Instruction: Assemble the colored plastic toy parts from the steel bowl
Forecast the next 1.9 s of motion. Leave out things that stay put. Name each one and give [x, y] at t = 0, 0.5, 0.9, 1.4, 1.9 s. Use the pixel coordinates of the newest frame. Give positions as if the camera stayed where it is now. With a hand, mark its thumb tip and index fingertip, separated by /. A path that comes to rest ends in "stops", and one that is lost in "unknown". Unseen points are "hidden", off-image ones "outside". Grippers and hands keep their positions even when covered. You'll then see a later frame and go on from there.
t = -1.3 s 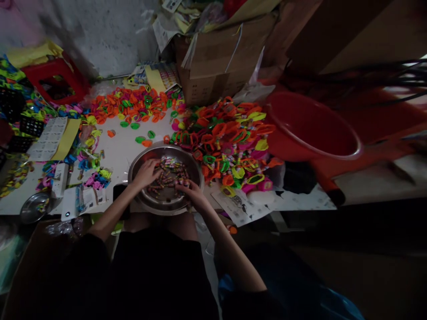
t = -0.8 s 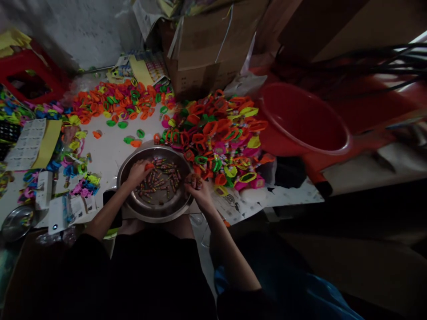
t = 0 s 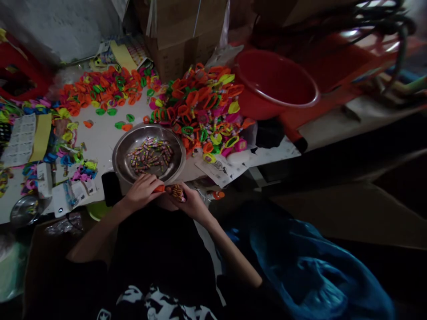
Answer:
orange plastic toy part: [159, 188] [177, 217] hidden hidden hidden
bunch of small striped sticks: [176, 191] [184, 218] [184, 235] stops
left hand: [164, 193]/[162, 186] [175, 212]/[172, 207] [180, 223]/[177, 222] [186, 222]/[182, 219] [180, 231]/[177, 229]
right hand: [170, 198]/[170, 191] [187, 221]/[179, 213] [186, 234]/[185, 228] [190, 233]/[187, 227] [188, 236]/[187, 234]

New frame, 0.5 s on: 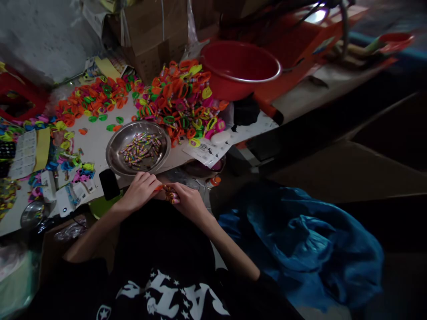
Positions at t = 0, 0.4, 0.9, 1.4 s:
bunch of small striped sticks: [171, 194] [173, 210] stops
left hand: [161, 188]/[159, 185] [168, 199]/[166, 199] [175, 198]/[172, 197] [170, 207]/[168, 207]
right hand: [173, 196]/[166, 190] [175, 208]/[173, 204] [179, 208]/[177, 204] [178, 210]/[177, 209]

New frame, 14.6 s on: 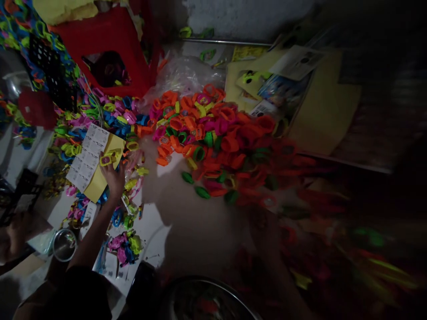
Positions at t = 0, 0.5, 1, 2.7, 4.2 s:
handful of mostly orange plastic toy parts: [223, 160] [223, 160] [222, 163] outside outside
yellow plastic loop part: [109, 158] [155, 134] [176, 149] hidden hidden
left hand: [121, 163]/[115, 155] [164, 136]/[159, 133] [182, 151]/[180, 151] outside/[253, 305] outside
right hand: [247, 213]/[248, 209] [286, 175]/[279, 180] [266, 175]/[265, 182] unknown

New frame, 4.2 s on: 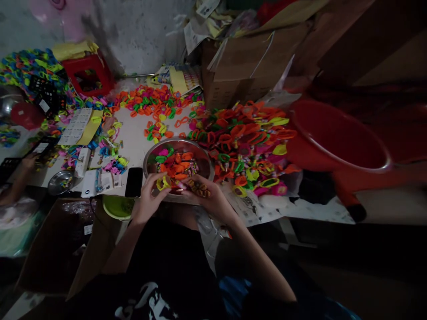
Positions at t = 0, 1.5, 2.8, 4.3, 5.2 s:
bunch of small striped sticks: [198, 188] [194, 192] [210, 218] [205, 230] [206, 227]
yellow plastic toy part: [162, 183] [170, 186] [177, 209] [182, 221] [179, 218]
left hand: [168, 188]/[166, 175] [172, 189]/[177, 189] [184, 212]/[183, 206] [187, 219]/[185, 218] [187, 226]/[186, 215]
right hand: [182, 192]/[181, 184] [175, 194]/[178, 185] [198, 216]/[195, 207] [205, 225]/[192, 220] [202, 224]/[191, 220]

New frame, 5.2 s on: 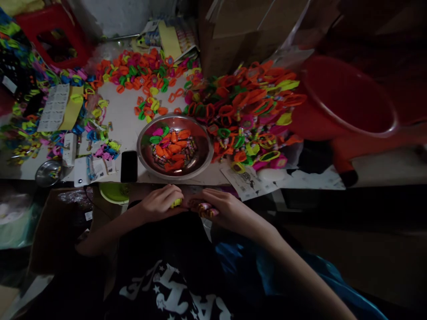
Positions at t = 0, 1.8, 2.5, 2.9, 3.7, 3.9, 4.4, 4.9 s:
bunch of small striped sticks: [206, 210] hidden [215, 178] [200, 185] [228, 183] [220, 186] [198, 183] [206, 176]
orange plastic toy part: hidden hidden hidden [162, 147] [178, 173] [177, 167] [179, 176] [185, 176]
left hand: [185, 210]/[183, 199] [161, 166]/[162, 155] [163, 159]/[159, 150] [166, 151]/[163, 152] [189, 177]/[182, 170] [180, 168]/[175, 155] [177, 164]/[187, 169] [181, 179]/[181, 169]

